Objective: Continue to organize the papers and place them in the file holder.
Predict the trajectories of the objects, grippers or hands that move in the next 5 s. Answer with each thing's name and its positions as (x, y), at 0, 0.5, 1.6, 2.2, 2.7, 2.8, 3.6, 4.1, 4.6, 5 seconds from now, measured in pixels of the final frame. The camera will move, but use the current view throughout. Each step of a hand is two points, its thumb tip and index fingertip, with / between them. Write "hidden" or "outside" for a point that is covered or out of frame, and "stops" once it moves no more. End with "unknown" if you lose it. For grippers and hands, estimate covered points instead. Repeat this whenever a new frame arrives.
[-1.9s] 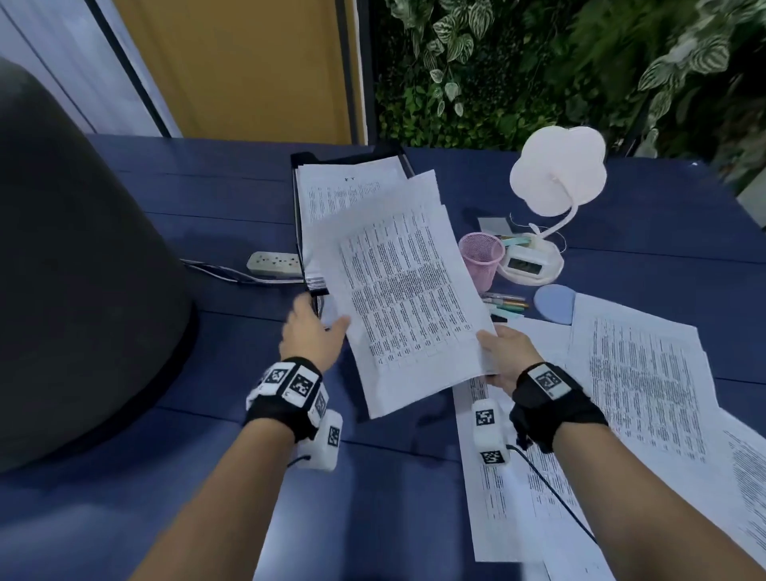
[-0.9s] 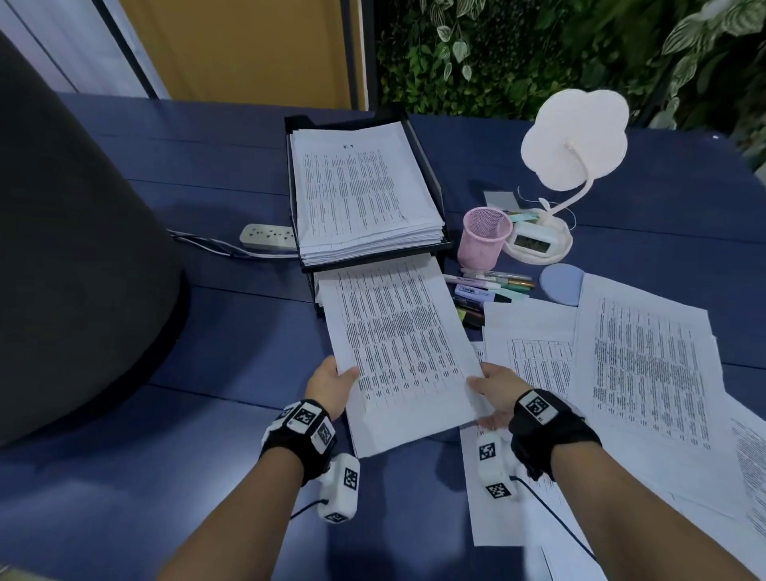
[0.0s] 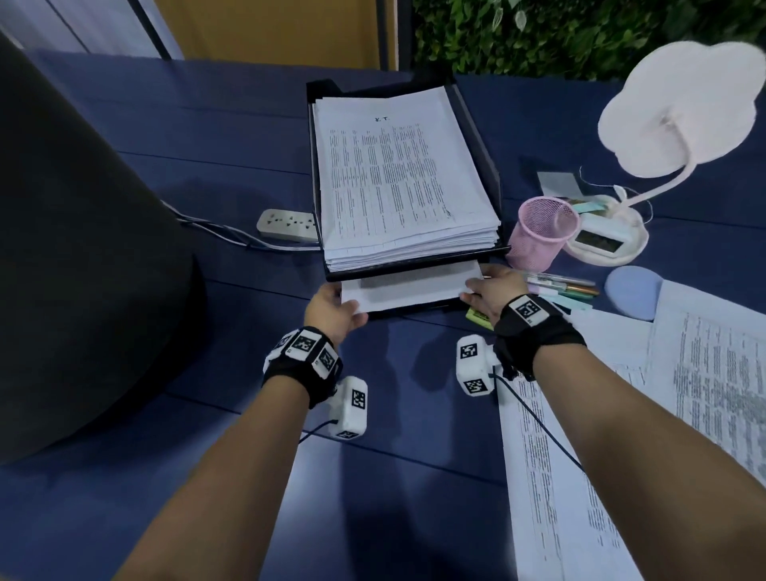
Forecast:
bundle of printed sheets: (409, 287) (409, 289) (389, 274) stops
bundle of printed sheets: (718, 383) (718, 383) (699, 391) (659, 387) (575, 385) (562, 382) (487, 380) (477, 373) (507, 248) (497, 295)
bundle of printed sheets marked H.R.: (569, 473) (569, 473) (569, 473) (604, 466) (522, 463) (510, 463) outside (530, 537) stops
left hand: (353, 307)/(347, 292) (354, 292)/(353, 293) (525, 395)/(488, 369) (564, 436)/(517, 367) (463, 417)/(439, 371) (466, 409)/(436, 373) (457, 400)/(445, 376) (463, 386)/(456, 362) (478, 290)/(458, 250) (466, 327)/(442, 291)
right hand: (468, 286)/(468, 274) (472, 281)/(473, 276) (684, 407)/(671, 393) (727, 424)/outside (631, 442)/(681, 430) (615, 449)/(662, 428) (572, 428)/(587, 400) (572, 397)/(577, 385) (648, 309)/(656, 285) (608, 350)/(622, 319)

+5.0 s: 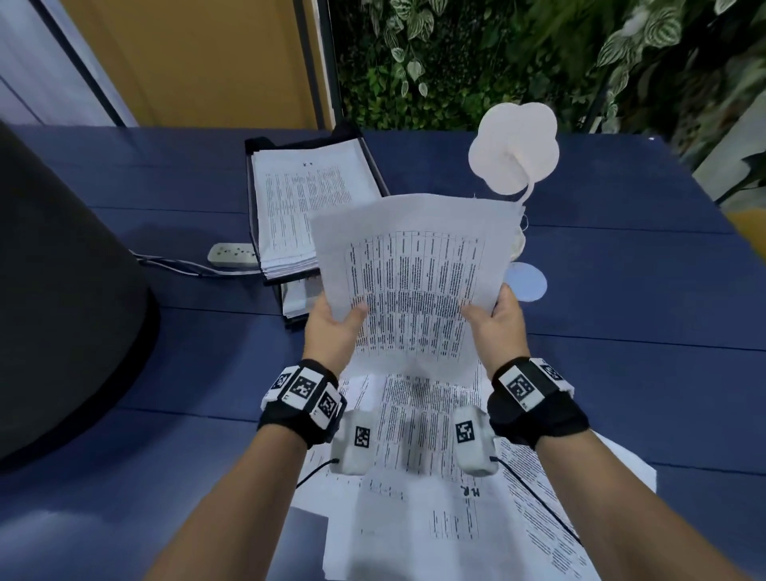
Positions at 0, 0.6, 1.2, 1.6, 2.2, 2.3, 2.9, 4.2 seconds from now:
bundle of printed sheets: (414, 294) (396, 276) (352, 256) (358, 297) (384, 315) (386, 317) (391, 321) (414, 276)
left hand: (364, 298)/(346, 276) (348, 287)/(343, 268) (316, 297)/(304, 289) (299, 286)/(236, 250) (335, 289)/(328, 291) (332, 290)/(331, 291) (332, 275)/(330, 288) (361, 302)/(357, 291)
right hand: (466, 305)/(470, 281) (452, 320)/(451, 309) (442, 331)/(428, 323) (459, 288)/(453, 292) (478, 268)/(473, 268) (477, 272)/(477, 266) (470, 283)/(462, 277) (462, 326)/(457, 306)

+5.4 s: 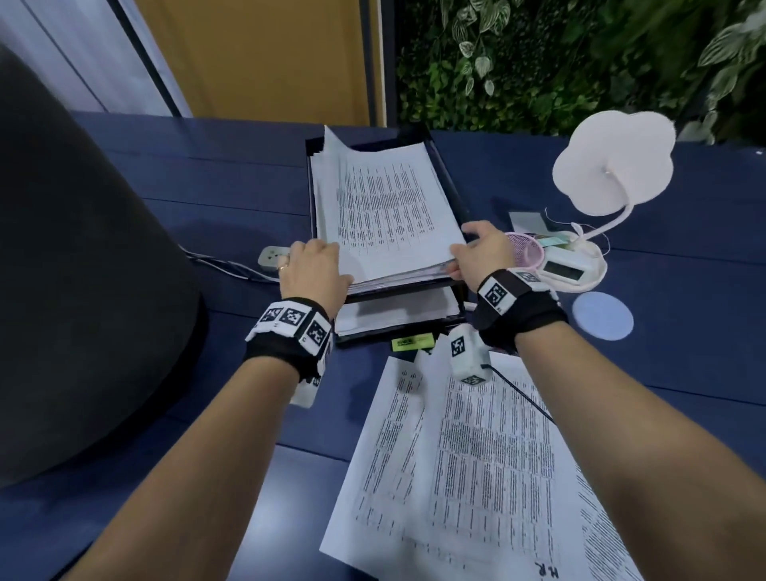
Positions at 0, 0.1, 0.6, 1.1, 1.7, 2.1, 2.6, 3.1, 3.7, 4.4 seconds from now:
bundle of printed sheets marked H.R.: (479, 461) (479, 461) (479, 461) (484, 454) (492, 448) (512, 447) (503, 457) (501, 462) (516, 454) (513, 426)
left hand: (349, 269)/(331, 255) (347, 270)/(327, 258) (356, 287)/(349, 278) (427, 382)/(423, 361) (447, 410)/(444, 394) (442, 391)/(435, 380) (428, 421)/(384, 390) (433, 421)/(396, 395) (448, 393)/(435, 380) (468, 397)/(464, 360)
right hand: (457, 246)/(459, 230) (454, 246)/(458, 233) (477, 269)/(473, 264) (545, 396)/(543, 387) (552, 448)/(578, 419) (590, 450)/(592, 446) (593, 462)/(596, 460) (589, 465)/(588, 464) (619, 472)/(613, 456) (586, 433)/(595, 426)

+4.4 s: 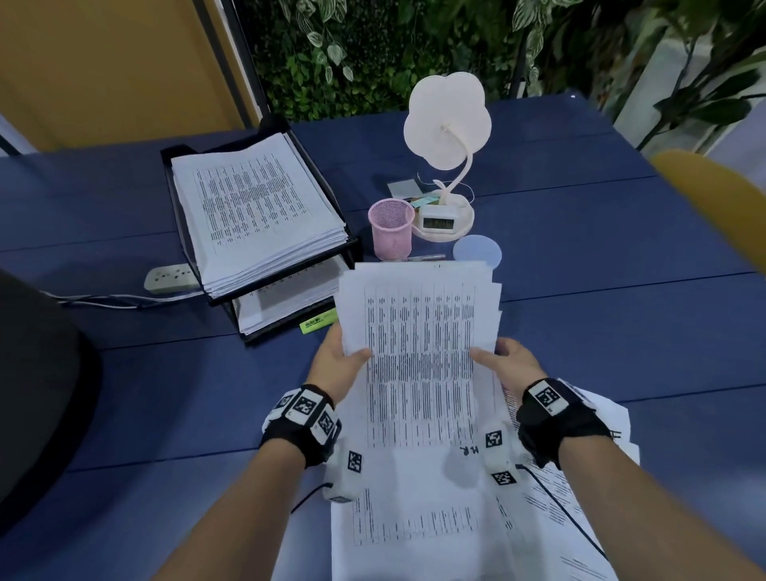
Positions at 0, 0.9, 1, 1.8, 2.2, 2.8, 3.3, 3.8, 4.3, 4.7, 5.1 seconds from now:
bundle of printed sheets marked H.R.: (419, 365) (401, 270) (400, 272) (377, 258) (355, 351) (281, 319) (247, 280) (238, 253) (251, 258) (258, 294) (258, 294)
left hand: (368, 350)/(359, 319) (359, 286)/(342, 268) (359, 287)/(339, 270) (344, 283)/(338, 269) (331, 354)/(320, 352) (289, 334)/(284, 339) (274, 316)/(255, 311) (270, 302)/(259, 306) (274, 307)/(262, 311) (344, 353)/(333, 327) (355, 388)/(339, 345)
right hand: (471, 349)/(479, 342) (471, 292)/(473, 275) (475, 299)/(471, 281) (457, 318)/(452, 305) (445, 364)/(442, 356) (390, 323)/(387, 320) (359, 292)/(355, 277) (345, 271)/(345, 267) (379, 284)/(372, 280) (439, 329)/(434, 321) (448, 364)/(460, 350)

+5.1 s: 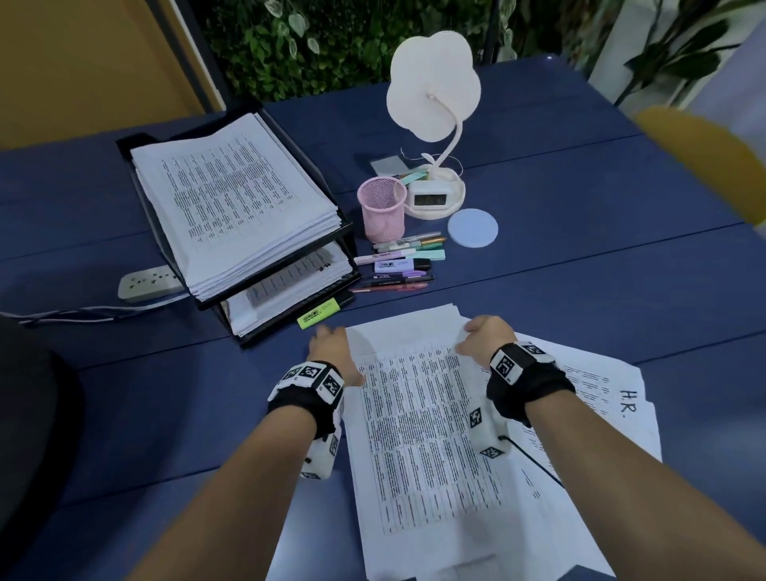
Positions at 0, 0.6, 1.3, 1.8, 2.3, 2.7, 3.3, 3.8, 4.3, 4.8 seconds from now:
bundle of printed sheets: (426, 434) (426, 432) (418, 390) (409, 229) (397, 236) (362, 253) (319, 217) (339, 249) (355, 280) (365, 283)
left hand: (364, 379)/(341, 337) (364, 381)/(346, 329) (366, 336)/(344, 297) (353, 252)/(337, 228) (344, 273)/(337, 254) (323, 282)/(310, 265) (310, 294)/(298, 274) (281, 290)/(233, 286) (292, 254)/(282, 256) (292, 287)/(294, 287)
right hand: (458, 345)/(467, 328) (463, 362)/(469, 319) (455, 334)/(457, 325) (474, 222)/(476, 212) (467, 291)/(466, 274) (449, 303)/(443, 297) (425, 298)/(424, 284) (437, 262)/(436, 251) (437, 252)/(429, 235) (435, 261)/(428, 246)

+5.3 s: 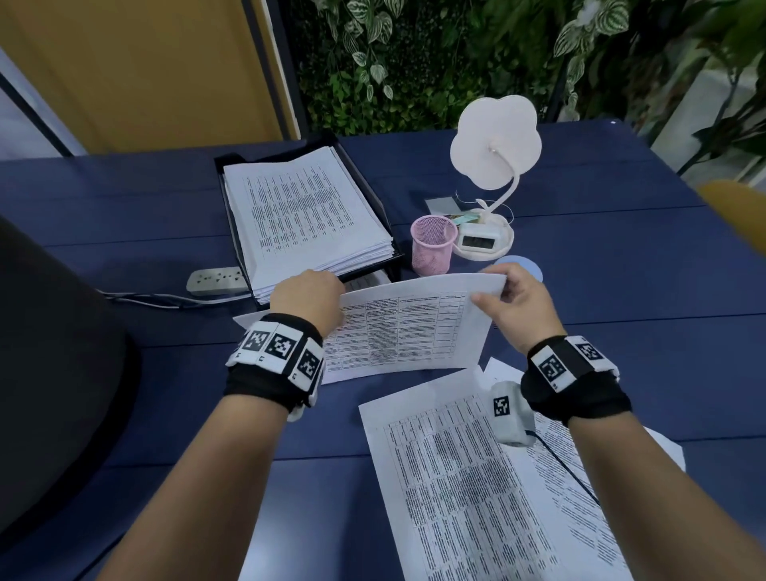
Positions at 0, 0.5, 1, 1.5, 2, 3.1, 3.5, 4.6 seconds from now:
bundle of printed sheets: (389, 327) (402, 316) (370, 250) (320, 219) (293, 191) (305, 218) stops
loose printed sheets, one marked H.R.: (493, 485) (493, 485) (493, 485) (493, 485) (493, 485) (493, 485) (502, 497) (486, 446)
left hand: (339, 313)/(332, 310) (363, 277)/(332, 233) (351, 282)/(307, 279) (298, 284)/(281, 269) (259, 232)/(258, 220) (352, 314)/(352, 309) (442, 430)/(413, 380) (433, 439)/(395, 363)
right hand: (473, 294)/(477, 278) (482, 287)/(467, 284) (474, 295)/(461, 290) (412, 279)/(399, 256) (377, 224)/(371, 214) (468, 319)/(464, 314) (561, 412)/(553, 385) (560, 390)/(556, 389)

